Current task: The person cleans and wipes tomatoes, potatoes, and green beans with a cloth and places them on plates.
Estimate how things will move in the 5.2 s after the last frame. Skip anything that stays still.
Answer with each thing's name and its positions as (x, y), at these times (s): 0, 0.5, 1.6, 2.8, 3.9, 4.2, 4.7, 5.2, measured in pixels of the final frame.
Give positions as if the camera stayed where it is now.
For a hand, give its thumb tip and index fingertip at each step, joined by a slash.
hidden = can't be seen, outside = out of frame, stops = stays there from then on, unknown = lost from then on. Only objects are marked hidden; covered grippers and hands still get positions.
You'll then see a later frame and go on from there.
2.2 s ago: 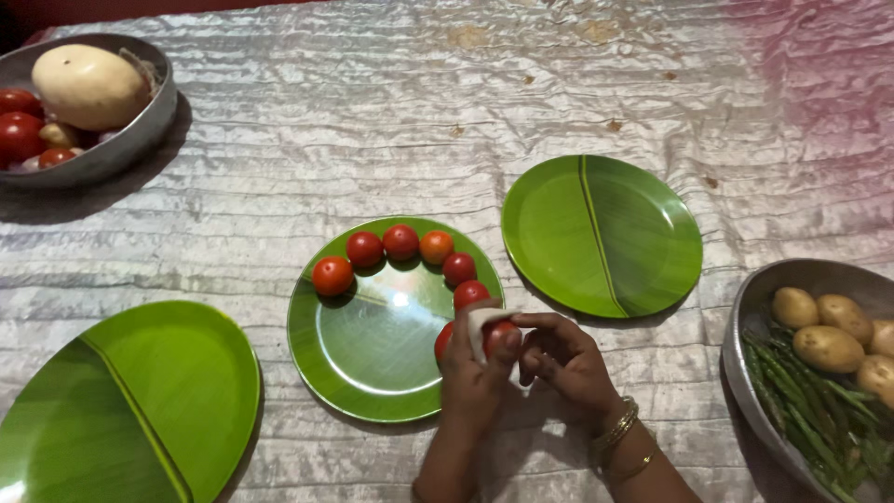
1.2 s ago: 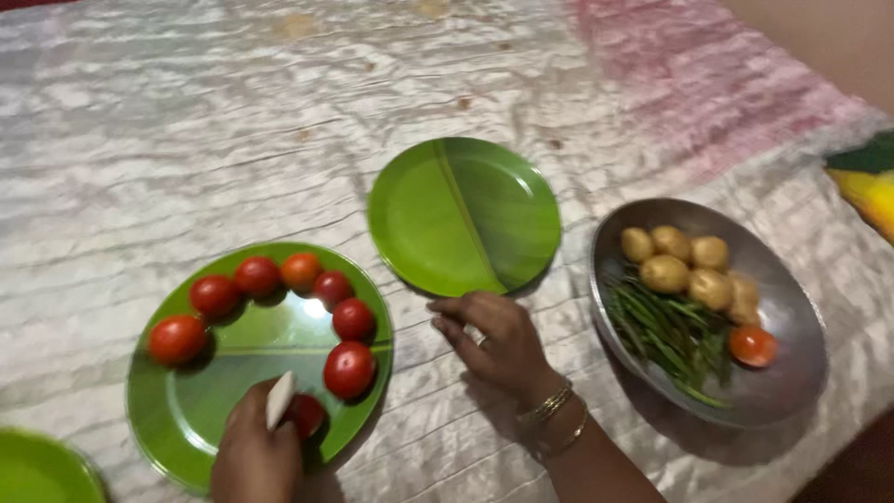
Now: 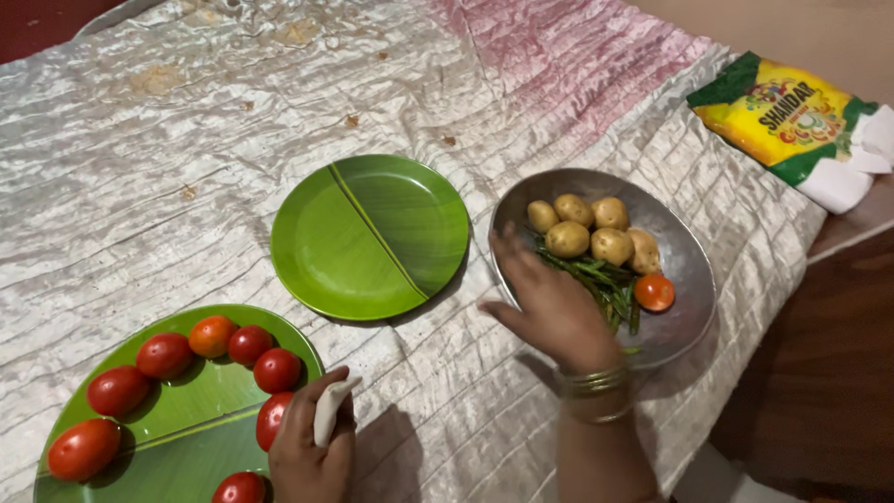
white cloth: (330, 408) (346, 392) (348, 299) hidden (402, 331) (375, 319) (391, 325) (395, 330)
orange-red tomato: (654, 292) (654, 292) (442, 269) (365, 366) hidden hidden hidden hidden
left hand: (348, 404)/(342, 377) (359, 412)/(364, 367) (284, 316)/(344, 276) (333, 336)/(370, 320) (384, 339)/(377, 296) (385, 338)/(340, 297) (400, 363)/(370, 300) (420, 353)/(376, 297)
right hand: (479, 307)/(492, 227) (544, 340)/(557, 339) (431, 281)/(420, 224) (362, 385)/(343, 330) (396, 314)/(371, 298) (399, 320)/(363, 305) (410, 304)/(380, 317) (418, 295)/(374, 305)

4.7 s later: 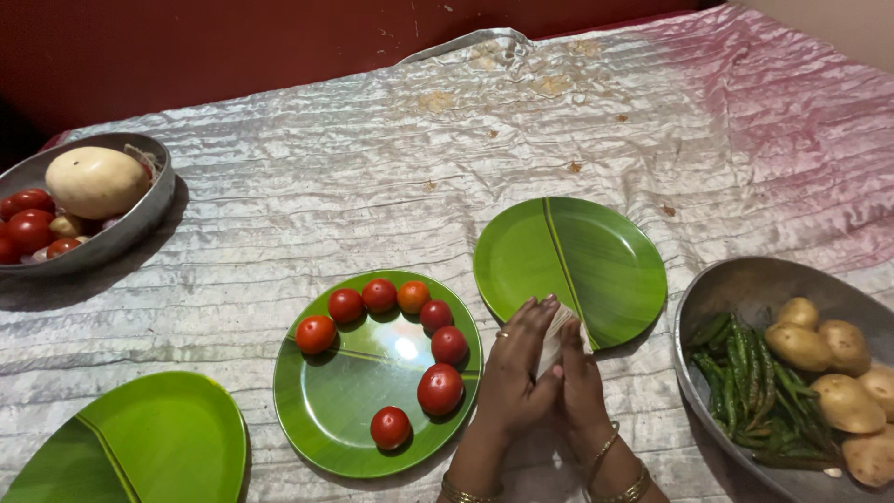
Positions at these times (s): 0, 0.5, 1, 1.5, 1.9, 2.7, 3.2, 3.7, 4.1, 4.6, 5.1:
white cloth: (556, 337) (558, 342) (563, 343) (572, 338) (580, 345) (553, 348) (550, 350) (553, 352) (575, 341) (591, 329) (579, 329)
orange-red tomato: hidden hidden (548, 344) (551, 345) (550, 346) (531, 333) (529, 328) (538, 329) (544, 338) (547, 345) (546, 354)
left hand: (557, 368)/(552, 305) (580, 368)/(557, 304) (581, 365)/(556, 306) (574, 354)/(549, 305) (544, 336)/(537, 308) (498, 313)/(517, 301) (533, 326)/(535, 314) (522, 321)/(540, 317) (553, 334)/(544, 314) (577, 354)/(528, 303) (585, 360)/(521, 298)
right hand: (577, 328)/(543, 329) (587, 323)/(541, 316) (580, 319)/(551, 322) (577, 319)/(554, 319) (545, 336)/(547, 324) (579, 318)/(536, 313) (542, 346)/(537, 328) (548, 337)/(539, 321) (572, 324)/(544, 322) (585, 316)/(558, 325) (570, 325)/(552, 324)

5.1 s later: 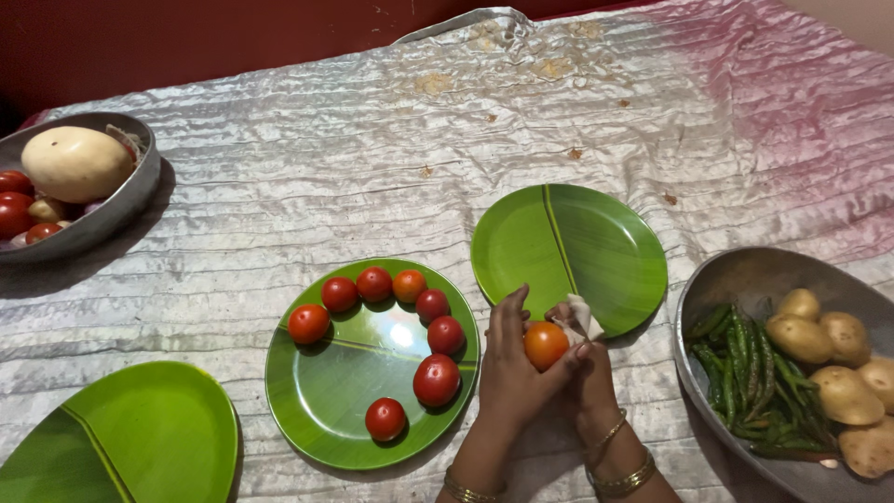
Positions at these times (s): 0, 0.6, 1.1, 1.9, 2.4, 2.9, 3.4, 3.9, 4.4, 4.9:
white cloth: (580, 320) (558, 348) (572, 373) (550, 374) (545, 385) (552, 361) (556, 326) (561, 318) (566, 310) (550, 330)
orange-red tomato: (546, 345) hidden hidden (524, 371) (515, 372) (537, 363) (557, 383) (534, 387) (580, 357) (566, 357)
left hand: (587, 352)/(522, 289) (561, 348)/(563, 320) (561, 360)/(565, 334) (500, 343)/(527, 325) (481, 339)/(508, 334) (529, 334)/(525, 341) (552, 359)/(554, 352) (521, 320)/(515, 326) (595, 373)/(588, 347) (530, 325)/(527, 292)
right hand: (570, 316)/(552, 314) (559, 335)/(526, 325) (575, 353)/(540, 319) (542, 333)/(512, 335) (538, 372)/(516, 362) (551, 335)/(515, 342) (537, 317)/(534, 316) (536, 329)/(506, 324) (598, 313)/(548, 317) (547, 331)/(517, 309)

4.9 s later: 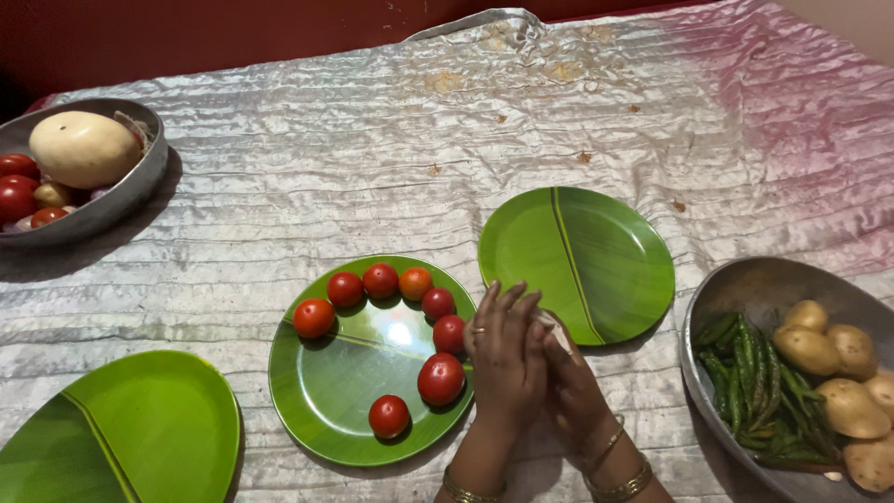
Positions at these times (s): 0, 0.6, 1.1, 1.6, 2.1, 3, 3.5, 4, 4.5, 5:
white cloth: (555, 333) hidden hidden (560, 327) (578, 316) (581, 309) (584, 314) (581, 336) (564, 372) (549, 405)
orange-red tomato: (570, 360) (553, 359) (547, 358) (549, 340) (552, 322) (564, 331) (565, 330) (554, 357) (544, 372) (538, 386)
left hand: (536, 326)/(533, 294) (588, 358)/(562, 308) (535, 326)/(546, 312) (536, 320)/(538, 304) (535, 322)/(536, 299) (572, 360)/(550, 298) (566, 357)/(558, 299) (562, 372)/(569, 319) (563, 383)/(563, 330) (532, 364)/(547, 344)
right hand: (551, 333)/(521, 310) (578, 315)/(530, 317) (563, 320)/(526, 324) (556, 323)/(526, 318) (582, 328)/(567, 290) (583, 318)/(559, 302) (580, 322)/(553, 304) (571, 333)/(538, 320) (557, 340)/(519, 337) (539, 362)/(516, 358)

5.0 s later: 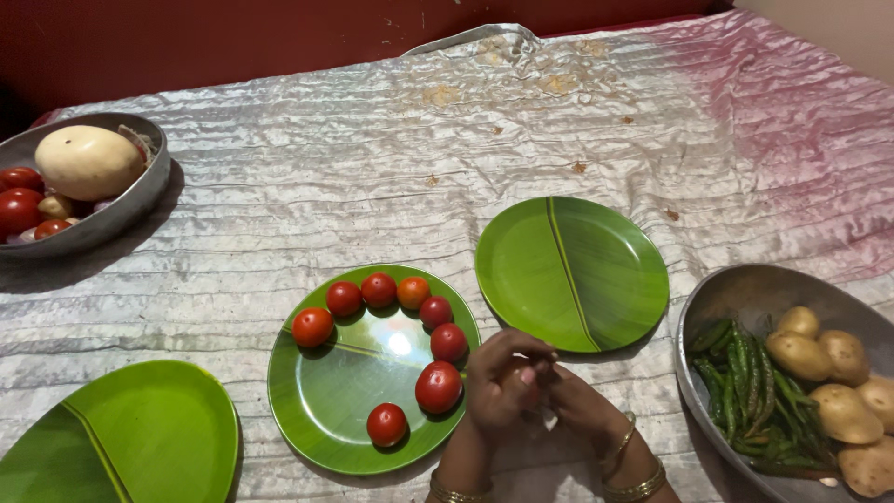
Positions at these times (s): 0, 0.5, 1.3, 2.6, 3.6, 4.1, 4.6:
white cloth: (548, 412) (540, 367) hidden hidden hidden hidden (567, 315)
orange-red tomato: (536, 393) (540, 390) (546, 386) (559, 352) (548, 337) (567, 341) (560, 337)
left hand: (530, 369)/(545, 349) (515, 357)/(535, 341) (546, 345)/(551, 321) (593, 373)/(555, 318) (568, 348)/(542, 301) (588, 363)/(562, 304) (579, 356)/(552, 299)
right hand: (538, 369)/(515, 365) (533, 352)/(510, 331) (550, 344)/(507, 350) (583, 323)/(542, 324) (572, 324)/(531, 325) (598, 321)/(539, 323) (589, 323)/(548, 319)

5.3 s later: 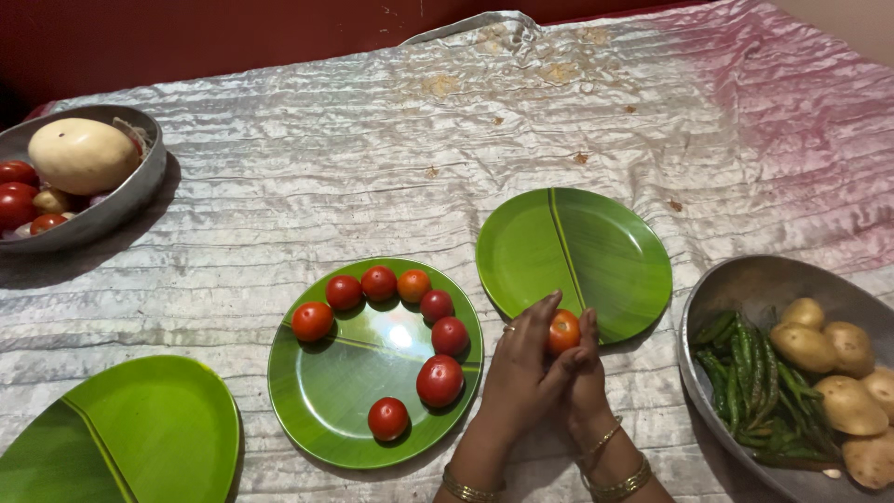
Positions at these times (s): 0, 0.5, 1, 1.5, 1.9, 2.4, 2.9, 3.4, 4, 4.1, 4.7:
orange-red tomato: (563, 333) (560, 326) (566, 395) (573, 472) (561, 495) (518, 366) (517, 328) (528, 331) (296, 342) (310, 341) (308, 340)
left hand: (583, 351)/(555, 292) (578, 338)/(567, 308) (563, 418)/(540, 361) outside/(585, 488) outside/(558, 502) (499, 365)/(501, 352) (481, 307)/(514, 314) (548, 349)/(513, 331) (330, 331)/(282, 335) (338, 338)/(290, 337) (321, 341)/(278, 332)
right hand: (596, 313)/(544, 312) (578, 313)/(541, 311) (543, 333)/(523, 347) (570, 411)/(555, 426) (572, 444)/(555, 443) (547, 377)/(518, 332) (551, 303)/(530, 304) (552, 314)/(535, 310) (543, 306)/(540, 311) stops

